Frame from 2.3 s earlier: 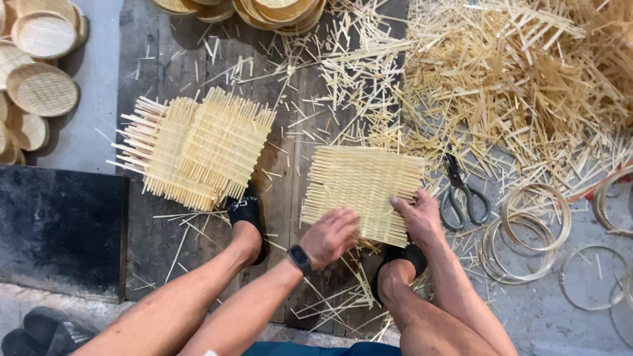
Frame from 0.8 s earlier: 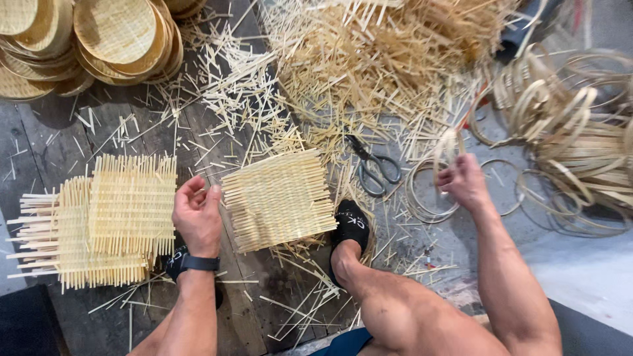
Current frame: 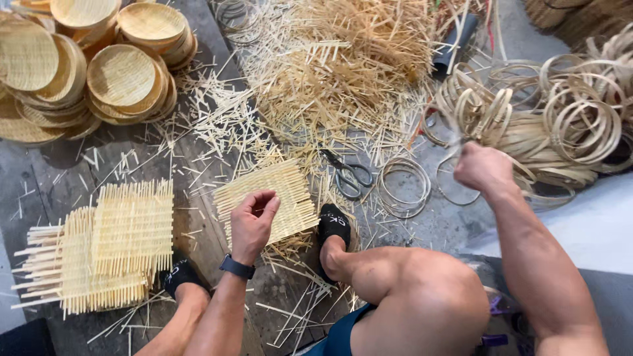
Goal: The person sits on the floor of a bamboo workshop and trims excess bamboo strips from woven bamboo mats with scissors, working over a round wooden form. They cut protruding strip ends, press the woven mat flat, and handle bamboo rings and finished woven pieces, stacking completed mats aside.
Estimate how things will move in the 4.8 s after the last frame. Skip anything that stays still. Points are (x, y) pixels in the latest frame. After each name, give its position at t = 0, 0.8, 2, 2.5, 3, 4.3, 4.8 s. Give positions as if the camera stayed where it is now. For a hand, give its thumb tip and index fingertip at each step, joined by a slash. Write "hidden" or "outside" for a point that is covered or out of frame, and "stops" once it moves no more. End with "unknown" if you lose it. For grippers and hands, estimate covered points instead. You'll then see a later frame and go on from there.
bamboo ring: (455, 133) (314, 205) (260, 207) (270, 215) (269, 211) (279, 212) (281, 211)
left hand: (276, 200)/(274, 195) (274, 173)/(286, 173) (204, 185)/(215, 195) (231, 190)/(230, 206) (232, 199)/(232, 200) (254, 217)/(251, 212) (258, 215)/(253, 212)
right hand: (466, 158)/(473, 152) (310, 170)/(304, 154) (283, 159)/(282, 178) (289, 172)/(300, 189) (302, 187)/(301, 185) (308, 198)/(309, 189) (313, 195)/(315, 189)

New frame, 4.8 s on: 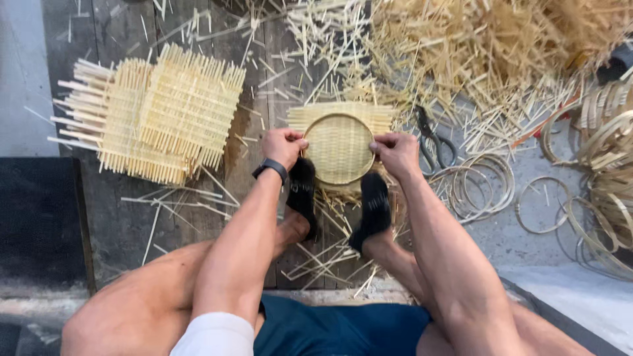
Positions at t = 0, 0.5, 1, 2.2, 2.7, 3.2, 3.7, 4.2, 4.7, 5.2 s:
square woven bamboo mat: (339, 145) (339, 145) (352, 134) (350, 138) (350, 138) (351, 138) (350, 140) (353, 146) (348, 148) (345, 149)
black metal scissors: (431, 137) (431, 137) (431, 137) (431, 137) (421, 147) (417, 170) (385, 156) (387, 149) (396, 145) (387, 149)
round wooden form with block handle: hidden hidden hidden (342, 134) (328, 153) (332, 150) (336, 150) stops
left hand: (307, 140)/(303, 134) (303, 144)/(299, 140) (336, 124)/(337, 120) (326, 160)/(331, 155) (350, 163)/(321, 124) (347, 171)/(335, 126) (358, 167)/(344, 133) (354, 173)/(348, 135) (349, 173)/(337, 132) (351, 176)/(336, 130)
right hand: (372, 145)/(376, 138) (359, 149)/(368, 130) (319, 194)/(323, 151) (466, 154)/(466, 150) (417, 173)/(433, 155) (402, 189)/(420, 189) (392, 173)/(411, 167) (399, 156)/(411, 151) (405, 153)/(416, 150) (400, 158)/(411, 150)

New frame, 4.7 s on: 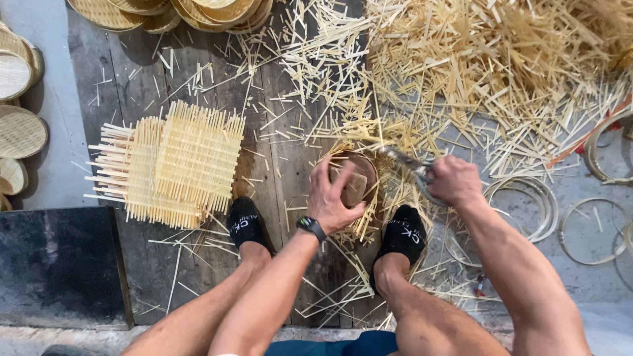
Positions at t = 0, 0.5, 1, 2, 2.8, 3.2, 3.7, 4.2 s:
square woven bamboo mat: (351, 186) (349, 186) (350, 185) (350, 186) (344, 185) (346, 185) (346, 188) (356, 200)
black metal scissors: (413, 167) (403, 172) (406, 170) (402, 173) (395, 172) (392, 171) (400, 169) (447, 149)
round wooden form with block handle: (350, 182) (350, 182) (351, 185) (349, 187) (343, 183) (344, 183) (345, 186) (354, 198)
left hand: (362, 203)/(345, 162) (364, 206)/(345, 161) (355, 211)/(357, 167) (347, 209)/(362, 169) (361, 206)/(335, 162) (363, 207)/(348, 164) (352, 212)/(366, 177) (343, 172)/(329, 159)
right hand: (426, 173)/(438, 169) (420, 179)/(432, 169) (418, 179)/(434, 165) (410, 184)/(429, 168) (415, 175)/(424, 169) (407, 178)/(421, 167) (419, 181)/(429, 176) (418, 182)/(433, 169)

